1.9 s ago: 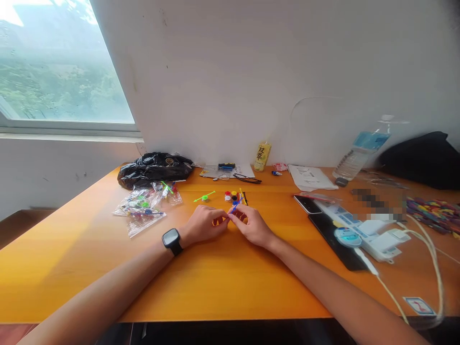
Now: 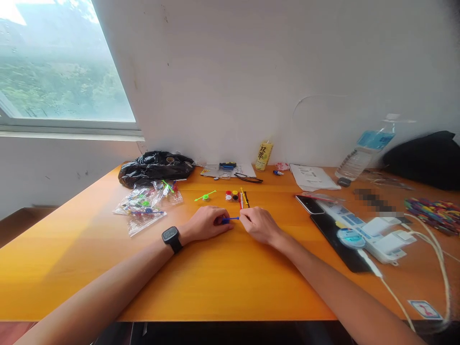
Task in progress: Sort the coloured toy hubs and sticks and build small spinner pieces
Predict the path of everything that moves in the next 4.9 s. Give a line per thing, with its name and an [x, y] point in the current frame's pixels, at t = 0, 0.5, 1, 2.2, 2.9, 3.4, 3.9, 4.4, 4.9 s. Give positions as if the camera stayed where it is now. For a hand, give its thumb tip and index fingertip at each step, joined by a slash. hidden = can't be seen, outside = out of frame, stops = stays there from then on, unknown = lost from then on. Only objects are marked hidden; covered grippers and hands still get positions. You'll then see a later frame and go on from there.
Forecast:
left hand: [232, 225]/[225, 224] [232, 225]/[227, 224] [232, 222]/[228, 223] [230, 224]/[228, 223] [227, 220]/[227, 223] [229, 220]/[227, 221] [213, 197]/[217, 196] [219, 201]/[223, 200] [221, 203]/[225, 204]
right hand: [241, 215]/[247, 226] [234, 216]/[234, 225] [233, 218]/[231, 222] [233, 216]/[230, 215] [233, 217]/[228, 216] [232, 215]/[232, 217] [253, 198]/[254, 212] [250, 207]/[243, 203] [244, 209]/[237, 201]

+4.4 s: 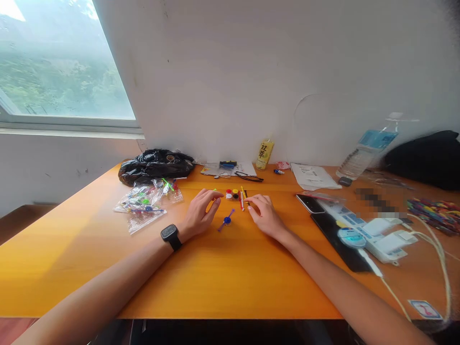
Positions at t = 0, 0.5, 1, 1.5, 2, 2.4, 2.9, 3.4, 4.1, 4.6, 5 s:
blue stick: [227, 219] [227, 219] [227, 219] [227, 219] [227, 219] [227, 219] [227, 219] [227, 219] [227, 219] [228, 220] [212, 201]
blue hub: [227, 220] [227, 220] [227, 220] [227, 220] [227, 220] [227, 220] [227, 220] [227, 220] [227, 220] [227, 220] [209, 202]
red stick: [241, 200] [242, 201] [242, 201] [242, 202] [245, 200] [249, 202] [260, 196] [260, 200] [266, 213] [260, 203] [259, 204]
left hand: [219, 200]/[223, 199] [221, 202]/[225, 203] [222, 202]/[225, 205] [222, 203]/[226, 205] [222, 203]/[226, 205] [223, 203]/[226, 206] [223, 203]/[226, 206] [224, 204]/[226, 206] [224, 205]/[226, 208] [232, 224]/[234, 216] [215, 201]/[214, 201]
right hand: [250, 206]/[243, 202] [244, 208]/[237, 200] [242, 209]/[238, 202] [243, 208]/[237, 200] [249, 203]/[244, 203] [252, 201]/[246, 202] [266, 196]/[260, 195] [267, 203]/[263, 205] [271, 204]/[266, 206] [272, 203]/[271, 205] [272, 203]/[272, 205]

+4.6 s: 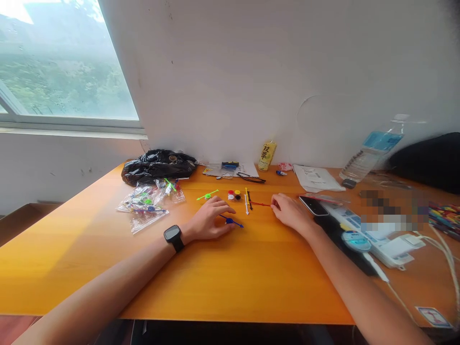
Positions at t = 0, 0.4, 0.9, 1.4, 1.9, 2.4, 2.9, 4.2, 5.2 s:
blue stick: [231, 221] [214, 202] [212, 199] [210, 200] [210, 200] [204, 196] stops
blue hub: [229, 221] [211, 202] [211, 200] [210, 201] [210, 201] [203, 197] stops
red stick: [262, 204] [262, 205] [258, 205] [257, 204] [260, 197] [248, 194] [242, 193] [238, 198] [241, 220]
red hub: [231, 193] [231, 193] [231, 193] [231, 193] [231, 193] [231, 193] [231, 193] [229, 194] [229, 225]
left hand: [234, 225]/[237, 218] [217, 202]/[216, 202] [213, 202]/[216, 192] [235, 231]/[246, 219] [234, 226]/[241, 211] [230, 218]/[227, 200] [231, 218]/[231, 203] [229, 216]/[231, 214] unknown
right hand: [275, 205]/[274, 207] [275, 205]/[274, 207] [266, 206]/[263, 207] [266, 206]/[264, 207] [266, 201]/[264, 202] [258, 203]/[249, 203] [251, 203]/[246, 206] [243, 211]/[238, 203] [252, 222]/[261, 226]

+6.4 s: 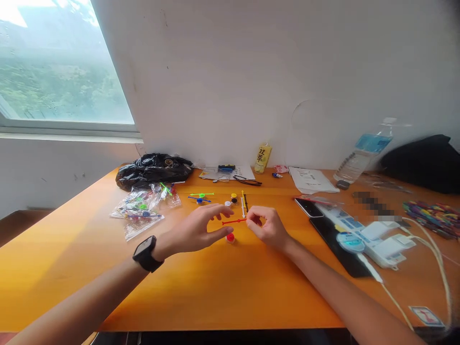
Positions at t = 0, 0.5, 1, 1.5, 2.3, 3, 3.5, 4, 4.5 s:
red stick: [234, 221] [230, 227] [232, 235] stops
white stick: [243, 206] [243, 206] [243, 206] [243, 206] [243, 206] [243, 214] [244, 217] [242, 212] [251, 200]
left hand: [232, 230]/[234, 217] [226, 229]/[233, 231] [230, 236]/[231, 240] [230, 236]/[224, 245] [224, 223]/[228, 214] [219, 215]/[223, 214] stops
right hand: [247, 221]/[253, 228] [235, 228]/[235, 228] [233, 237]/[234, 237] [233, 236]/[236, 237] [242, 211]/[243, 218] [246, 215]/[245, 217] [247, 216]/[243, 216] [250, 210]/[248, 213] [255, 206]/[246, 205]

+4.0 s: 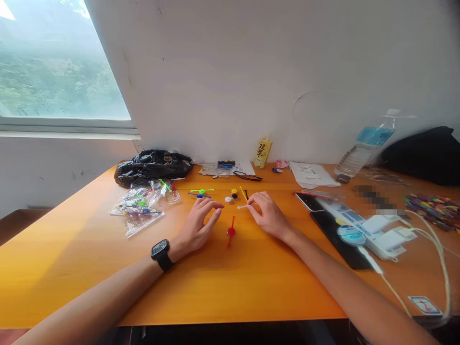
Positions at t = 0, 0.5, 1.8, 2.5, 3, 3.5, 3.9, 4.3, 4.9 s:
red stick: [231, 232] [231, 232] [235, 234] [213, 212] [201, 200] stops
red hub: [231, 232] [231, 232] [231, 231] [213, 211] [203, 200] stops
white stick: [244, 207] [252, 195] [243, 195] [243, 189] [236, 198] [236, 202] [238, 204] [239, 223] [229, 220]
white hub: [228, 199] [228, 199] [228, 199] [228, 199] [228, 199] [228, 199] [227, 201] [230, 226] [227, 225]
left hand: [220, 210]/[225, 212] [221, 211]/[225, 212] [231, 234]/[234, 233] [220, 221]/[224, 213] [223, 224]/[221, 209] [223, 225]/[223, 210] [223, 224]/[223, 209] [223, 225]/[226, 211] [220, 221]/[227, 213]
right hand: [251, 206]/[250, 208] [256, 201]/[247, 201] [253, 202]/[246, 203] [250, 203]/[243, 202] [245, 208]/[240, 209] [244, 210]/[241, 213] [243, 209]/[242, 217] [242, 211]/[260, 225] [234, 224]/[233, 227]

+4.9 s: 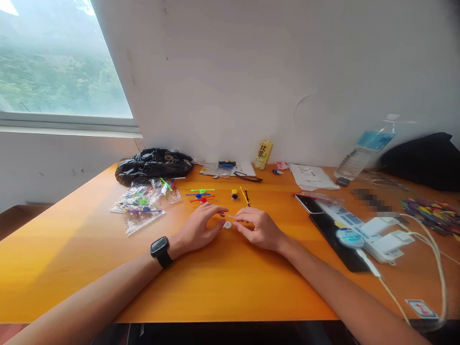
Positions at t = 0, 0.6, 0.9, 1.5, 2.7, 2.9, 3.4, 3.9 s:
left hand: [221, 220]/[227, 213] [221, 221]/[223, 226] [219, 223]/[222, 226] [220, 216]/[222, 218] [224, 224]/[232, 220] [227, 229]/[232, 213] [228, 232]/[231, 210] [228, 233]/[235, 211]
right hand: [234, 224]/[233, 227] [236, 230]/[232, 232] [236, 232]/[232, 233] [237, 232]/[235, 226] [233, 240]/[228, 212] stops

